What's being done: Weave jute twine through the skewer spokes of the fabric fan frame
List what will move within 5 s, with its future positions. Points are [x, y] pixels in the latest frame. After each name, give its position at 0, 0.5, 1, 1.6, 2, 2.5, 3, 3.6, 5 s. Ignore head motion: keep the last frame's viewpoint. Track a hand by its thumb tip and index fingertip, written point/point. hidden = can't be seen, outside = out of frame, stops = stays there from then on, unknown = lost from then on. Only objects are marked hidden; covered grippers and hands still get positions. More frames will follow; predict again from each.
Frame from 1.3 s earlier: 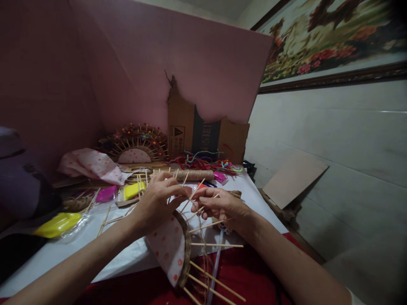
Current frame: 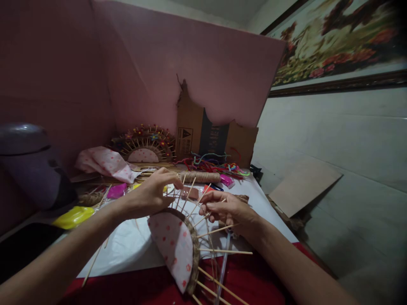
fabric fan frame with skewer spokes: [182, 239] [182, 240] [182, 241] [182, 241] [182, 240] [184, 235] [184, 229] [183, 229] [183, 232]
floral hot glue gun: [231, 232] [231, 232] [231, 232] [231, 232] [231, 232] [231, 232] [238, 218] [247, 214] [232, 166]
jute twine strand: [208, 230] [208, 231] [208, 232] [208, 232] [208, 230] [205, 223] stops
left hand: [172, 196]/[182, 191] [177, 191]/[182, 195] [181, 197]/[186, 196] [185, 194]/[191, 198] [184, 195]/[190, 200] [184, 193]/[186, 198] [181, 191]/[184, 195] [182, 190]/[185, 194] [182, 192]/[187, 194]
right hand: [207, 208]/[202, 203] [207, 207]/[203, 203] [207, 207]/[202, 203] [207, 208]/[202, 203] [207, 207]/[202, 202] [228, 184]/[222, 189] [247, 231]/[242, 224] [259, 227]/[253, 216] [231, 183]/[250, 219]

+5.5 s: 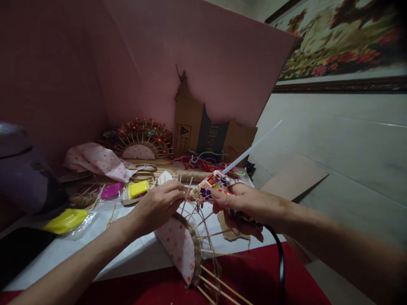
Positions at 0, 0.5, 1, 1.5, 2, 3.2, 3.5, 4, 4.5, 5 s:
fabric fan frame with skewer spokes: [184, 239] [185, 239] [186, 241] [189, 240] [195, 241] [197, 241] stops
floral hot glue gun: [216, 190] [214, 192] [248, 172] [218, 184] [204, 184] [223, 201] [221, 202] stops
jute twine strand: [206, 229] [209, 227] [208, 228] [209, 226] [213, 230] stops
left hand: [183, 198]/[187, 200] [183, 199]/[188, 202] [183, 200]/[191, 201] [184, 202]/[192, 203] [188, 204]/[196, 205] stops
right hand: [209, 188]/[220, 212] [213, 186]/[218, 213] [250, 176]/[252, 207] [210, 199]/[211, 200] [197, 204]/[195, 199] [216, 220]/[220, 219] [217, 226]/[219, 224] [216, 227]/[215, 223] [214, 226]/[212, 223] [215, 224]/[215, 226]

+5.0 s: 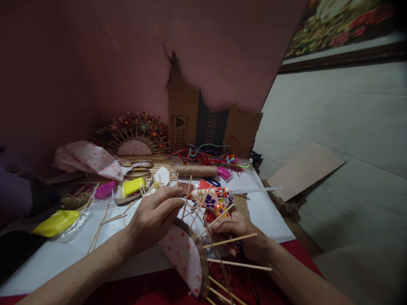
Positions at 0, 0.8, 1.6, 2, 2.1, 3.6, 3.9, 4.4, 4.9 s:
fabric fan frame with skewer spokes: [189, 247] [189, 246] [188, 244] [189, 246] [190, 247] [184, 240] [182, 242] [180, 241] [183, 244]
floral hot glue gun: [215, 202] [218, 200] [235, 189] [250, 205] [252, 205] [247, 209] [244, 210] [242, 206] [240, 200]
jute twine strand: [208, 232] [209, 231] [209, 231] [210, 231] [211, 232] [205, 233] [203, 231] [198, 225] [199, 229]
left hand: [179, 206]/[186, 206] [178, 206]/[186, 207] [177, 204]/[185, 206] [178, 204]/[185, 206] [178, 204]/[186, 207] [171, 202]/[177, 203] [171, 203]/[177, 205] [171, 205]/[177, 206] [172, 208]/[178, 210]
right hand: [210, 225]/[211, 227] [216, 227]/[216, 222] [228, 201]/[231, 213] [243, 202]/[248, 226] [244, 203]/[250, 222] [255, 224]/[246, 202] [255, 220]/[247, 199] [197, 202]/[192, 206] [185, 209]/[189, 211]

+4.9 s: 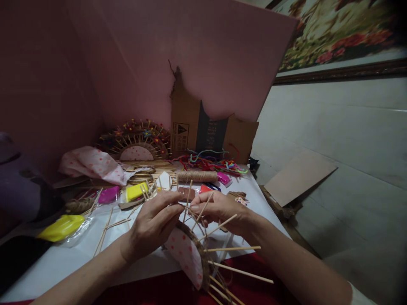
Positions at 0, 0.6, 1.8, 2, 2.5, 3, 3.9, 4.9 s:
right hand: [191, 211]/[194, 213] [193, 212]/[194, 215] [194, 212]/[191, 206] [193, 213]/[191, 209] [193, 215]/[192, 210] [194, 211]/[195, 211] [196, 207]/[195, 206] [215, 183]/[218, 193]

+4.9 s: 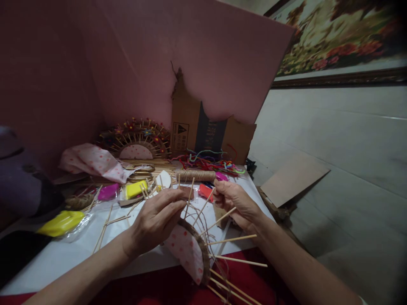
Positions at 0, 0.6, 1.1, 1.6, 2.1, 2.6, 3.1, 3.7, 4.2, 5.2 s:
fabric fan frame with skewer spokes: [189, 241] [191, 241] [190, 241] [191, 242] [193, 244] [190, 239] [191, 243] [193, 246] [196, 247] [202, 256]
jute twine strand: [205, 225] [205, 224] [205, 226] [206, 227] [209, 229] [211, 239] [211, 240] [212, 244] [222, 248] [227, 254]
left hand: [180, 209]/[188, 207] [180, 208]/[188, 207] [180, 208]/[189, 207] [183, 208]/[190, 207] [185, 209]/[192, 208] [180, 203]/[185, 201] [182, 206]/[187, 204] [183, 208]/[191, 206] [186, 210]/[192, 209] [196, 224]/[202, 216]
right hand: [215, 181]/[216, 191] [201, 189]/[200, 201] [245, 178]/[245, 187] [264, 184]/[261, 198] [257, 190]/[260, 197] [245, 197]/[247, 196] [234, 204]/[233, 206] [226, 219]/[212, 219] [230, 214]/[214, 214] [236, 211]/[218, 210]

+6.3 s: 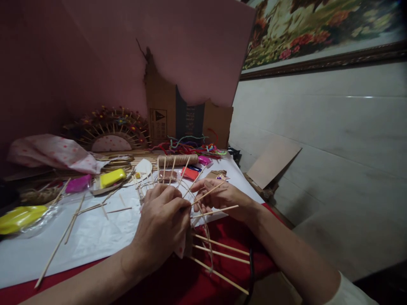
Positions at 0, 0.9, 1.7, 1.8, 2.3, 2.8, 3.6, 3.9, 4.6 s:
fabric fan frame with skewer spokes: [179, 217] [178, 214] [176, 214] [177, 213] [171, 210] [169, 213] [178, 212] stops
jute twine strand: [205, 222] [205, 215] [201, 215] [201, 215] [201, 213] [203, 218] stops
left hand: [188, 206]/[193, 208] [184, 204]/[190, 208] [185, 206]/[192, 210] [185, 207]/[192, 210] [199, 239]/[207, 239] unknown
right hand: [202, 184]/[192, 192] [204, 182]/[195, 188] [201, 182]/[195, 197] [201, 182]/[196, 197] [201, 182]/[197, 196] [201, 181]/[197, 196] [202, 178]/[196, 194] [201, 179]/[197, 193] [193, 187]/[192, 193]

